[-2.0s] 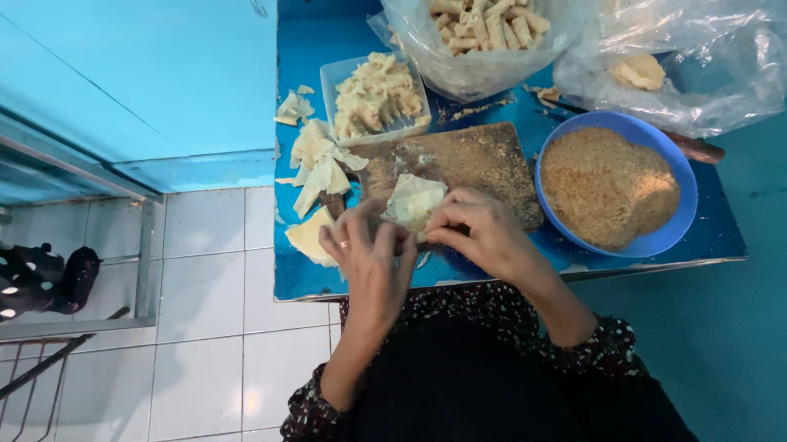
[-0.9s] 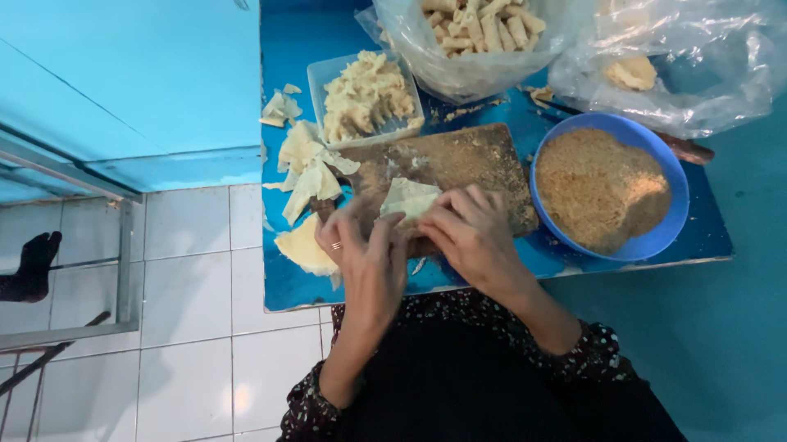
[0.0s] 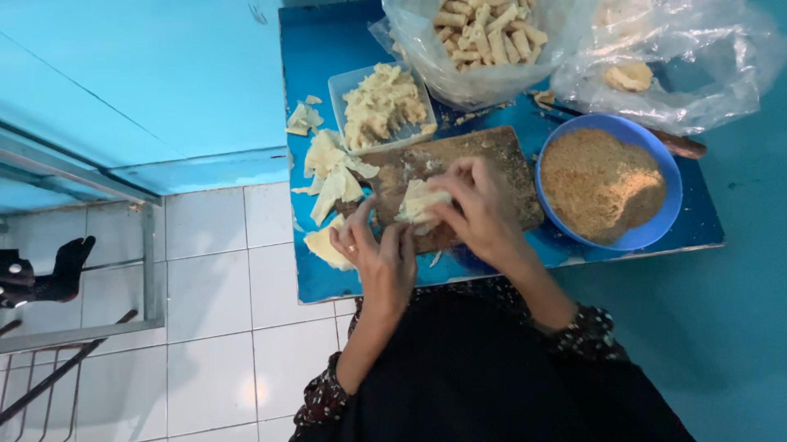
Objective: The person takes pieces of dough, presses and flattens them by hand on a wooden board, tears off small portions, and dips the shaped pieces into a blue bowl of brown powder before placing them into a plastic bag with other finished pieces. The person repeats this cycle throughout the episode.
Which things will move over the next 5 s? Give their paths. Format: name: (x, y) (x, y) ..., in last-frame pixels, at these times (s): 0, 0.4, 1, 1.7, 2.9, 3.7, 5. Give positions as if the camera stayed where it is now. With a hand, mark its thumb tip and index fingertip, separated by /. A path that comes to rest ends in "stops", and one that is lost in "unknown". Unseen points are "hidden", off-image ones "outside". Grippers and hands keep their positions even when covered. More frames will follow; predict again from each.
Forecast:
small rolled pastry wrapper: (424, 227) (431, 211) (444, 224) hidden hidden hidden hidden
folded pale pastry wrapper: (421, 200) (421, 200) (421, 200) (416, 190) (409, 176) (406, 159) (414, 147)
left hand: (410, 228)/(404, 227) (406, 220)/(403, 203) (402, 220)/(406, 211) (409, 202)/(409, 193) (417, 196)/(404, 187) (411, 197)/(398, 187) (402, 151)/(395, 137)
right hand: (428, 208)/(434, 195) (452, 209)/(445, 200) (457, 225)/(456, 217) (543, 29)/(546, 15) (569, 187)/(575, 180) (447, 167)/(455, 152) (448, 168)/(449, 153)

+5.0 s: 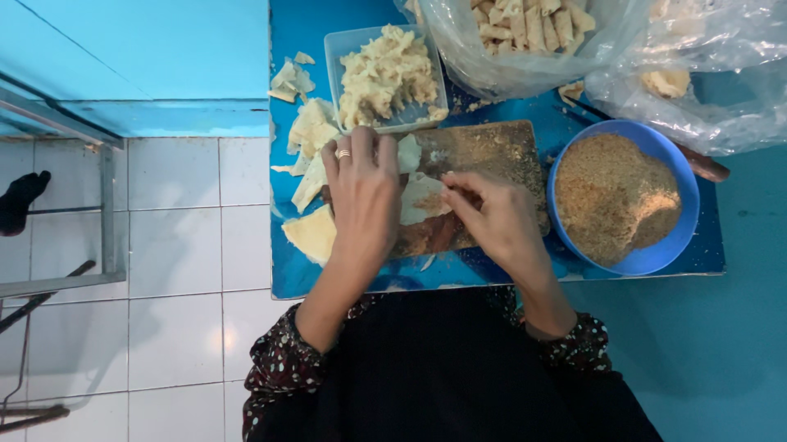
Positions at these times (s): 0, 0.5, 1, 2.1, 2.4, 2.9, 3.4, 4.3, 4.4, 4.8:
thin pale pastry wrapper: (423, 199) (424, 199) (434, 214) (448, 225) (456, 223) (455, 214) (447, 216) (442, 221) stops
left hand: (393, 169)/(386, 152) (401, 207)/(396, 188) (408, 230)/(400, 225) (424, 249)/(425, 236) (438, 249)/(446, 224) (441, 234)/(448, 208) (441, 256)/(452, 226) (434, 241)/(439, 226) (438, 237)/(436, 226) (432, 235)/(431, 222)
right hand: (445, 195)/(448, 175) (445, 193)/(450, 185) (458, 211)/(462, 200) (475, 221)/(475, 208) (477, 220)/(478, 208) (480, 207)/(478, 197) (469, 234)/(465, 217) (453, 245)/(452, 229) (453, 236)/(452, 222) (450, 237)/(449, 222)

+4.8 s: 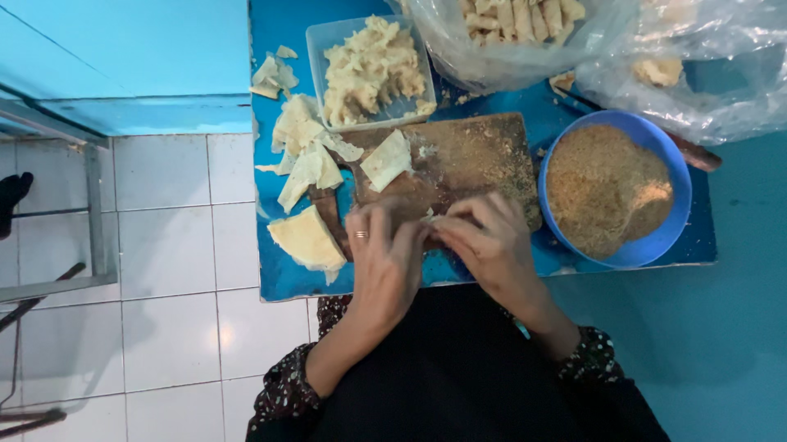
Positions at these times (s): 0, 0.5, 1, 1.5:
thin pale pastry wrapper: (429, 220) (417, 228) (427, 258) hidden
left hand: (421, 235)/(420, 222) (383, 227)/(385, 197) (366, 190)/(353, 184) (383, 211)/(376, 203)
right hand: (441, 237)/(438, 222) (424, 216)/(431, 206) (428, 262)/(431, 253) (563, 65)/(602, 13)

